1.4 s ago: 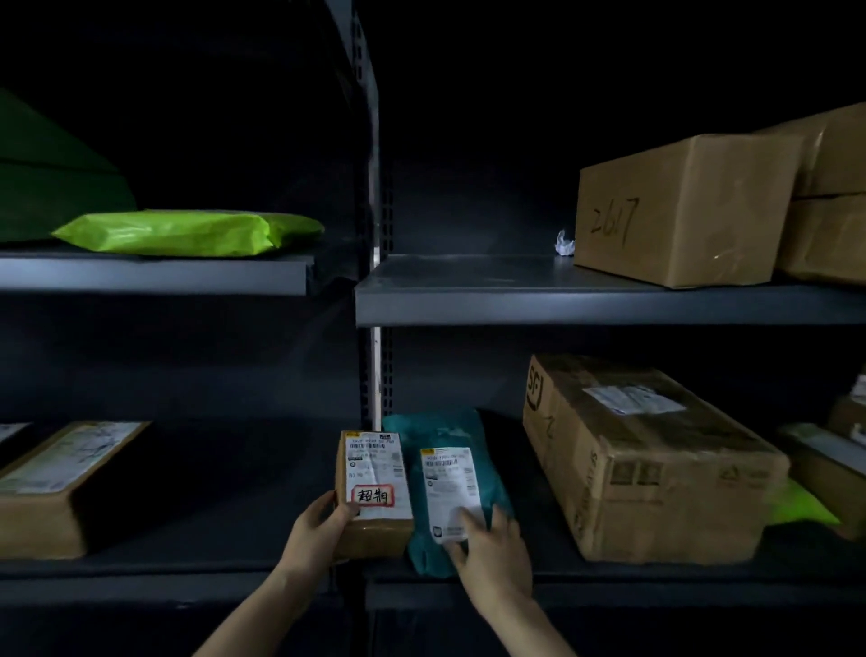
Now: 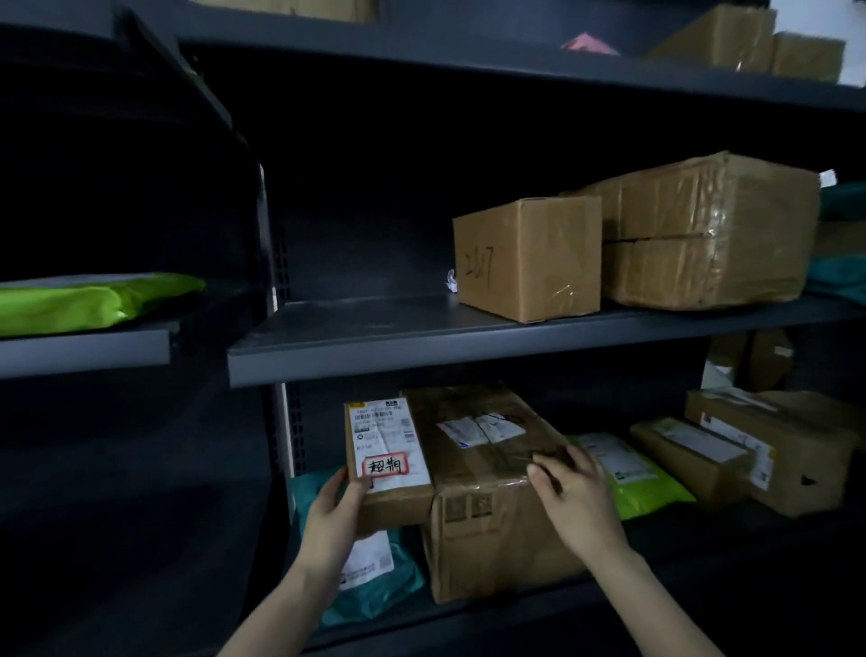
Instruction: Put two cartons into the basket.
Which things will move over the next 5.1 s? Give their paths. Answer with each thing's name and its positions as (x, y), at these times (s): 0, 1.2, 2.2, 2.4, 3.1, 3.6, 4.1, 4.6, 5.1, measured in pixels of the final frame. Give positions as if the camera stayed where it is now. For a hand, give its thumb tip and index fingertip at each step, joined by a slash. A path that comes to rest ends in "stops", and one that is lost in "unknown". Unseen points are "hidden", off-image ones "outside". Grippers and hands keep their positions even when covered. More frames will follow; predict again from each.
small flat carton with white label and red-framed sticker: (387, 458) (390, 423) (601, 501) (594, 506) (595, 507) (648, 481) (644, 484) (632, 478) (702, 437)
lime green mailer bag: (625, 474) (625, 474) (624, 459) (619, 457) (654, 490) (612, 485) stops
small brown box with white label: (693, 458) (693, 458) (693, 458) (693, 458) (693, 458) (688, 455) (688, 468) (691, 473) (721, 509)
left hand: (365, 474)/(356, 466) (366, 432)/(365, 419) (599, 517)/(569, 509) (594, 522)/(559, 513) (585, 523)/(585, 511) (642, 491)/(621, 478) (636, 498)/(628, 485) (632, 489)/(595, 474) (688, 448)/(678, 436)
right hand: (532, 466)/(532, 453) (542, 471)/(545, 438) (654, 499)/(627, 489) (651, 495)/(627, 469) (719, 587)/(697, 563) (696, 470)/(711, 439) (688, 516)/(710, 475) (678, 500)/(697, 462) (806, 434)/(830, 405)

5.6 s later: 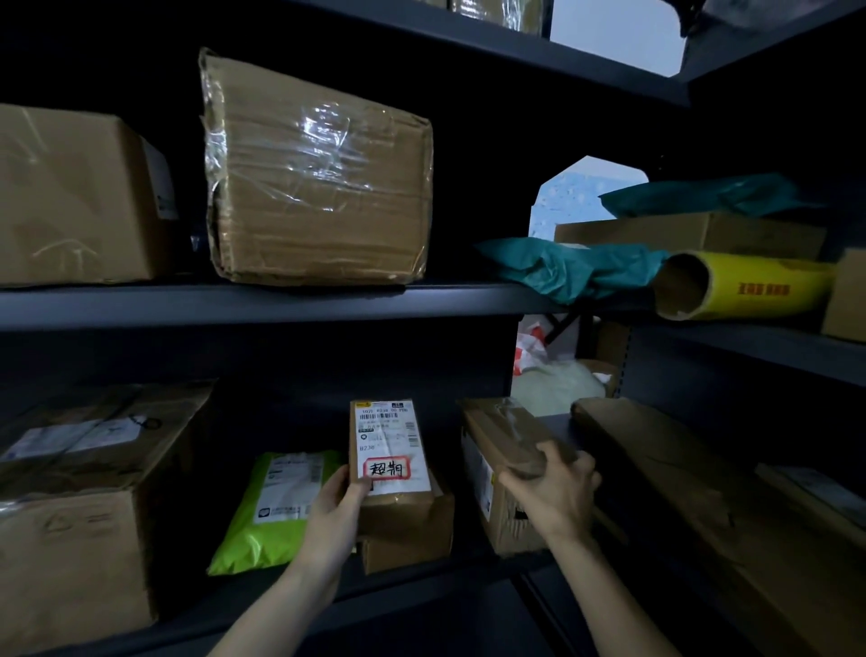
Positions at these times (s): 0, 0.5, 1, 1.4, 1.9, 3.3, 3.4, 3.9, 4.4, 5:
small flat carton with white label and red-framed sticker: (391, 461) (403, 469) (426, 491) (365, 467) (193, 506) hidden hidden hidden hidden hidden
medium brown carton with a torn hole: (511, 470) (512, 487) (544, 480) (478, 457) (345, 521) hidden hidden hidden hidden hidden
left hand: (370, 473)/(361, 461) (386, 488)/(367, 464) (410, 515)/(393, 486) (341, 508)/(336, 473) (140, 559)/(160, 525) unknown
right hand: (500, 472)/(536, 447) (563, 478)/(575, 491) (616, 510)/(611, 521) (548, 509)/(540, 501) (380, 562)/(391, 511) unknown

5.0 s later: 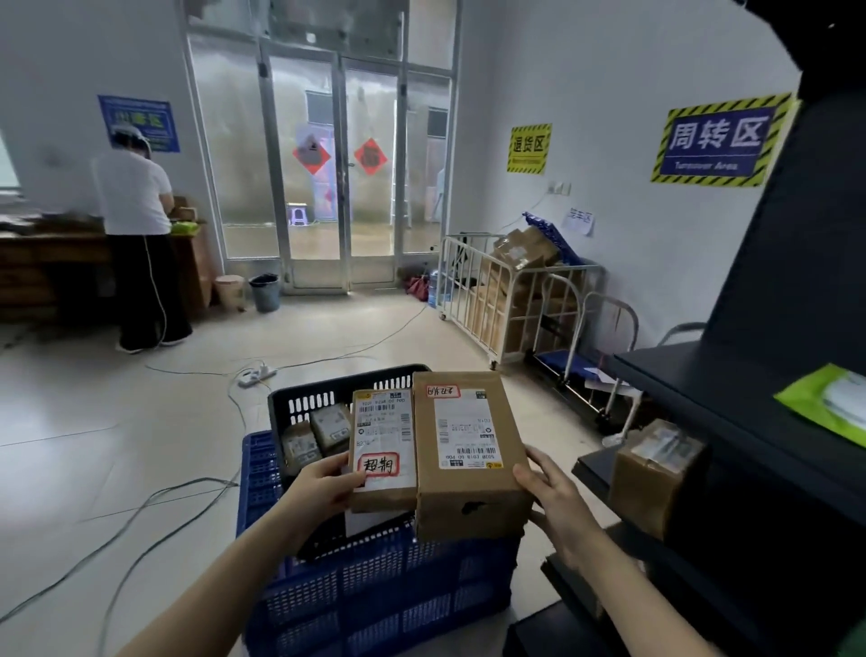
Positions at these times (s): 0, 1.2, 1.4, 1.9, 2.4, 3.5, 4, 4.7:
small flat carton with white label and red-framed sticker: (383, 447) (325, 374) (312, 384) (341, 404) (358, 409) (378, 404) (381, 395) (406, 394)
medium brown carton with a torn hole: (467, 451) (390, 374) (387, 392) (402, 417) (407, 440) (414, 457) stops
left hand: (368, 475)/(373, 457) (318, 385)/(312, 381) (306, 395)/(299, 392) (332, 413)/(324, 408) (348, 418)/(343, 411) (369, 411)/(360, 410) (379, 404)/(367, 409) (409, 403)/(402, 402)
right hand: (511, 468)/(508, 446) (416, 362)/(411, 365) (411, 363)/(403, 374) (409, 388)/(404, 400) (411, 423)/(404, 424) (402, 411)/(398, 413) (393, 401)/(387, 394) (417, 403)/(420, 396)

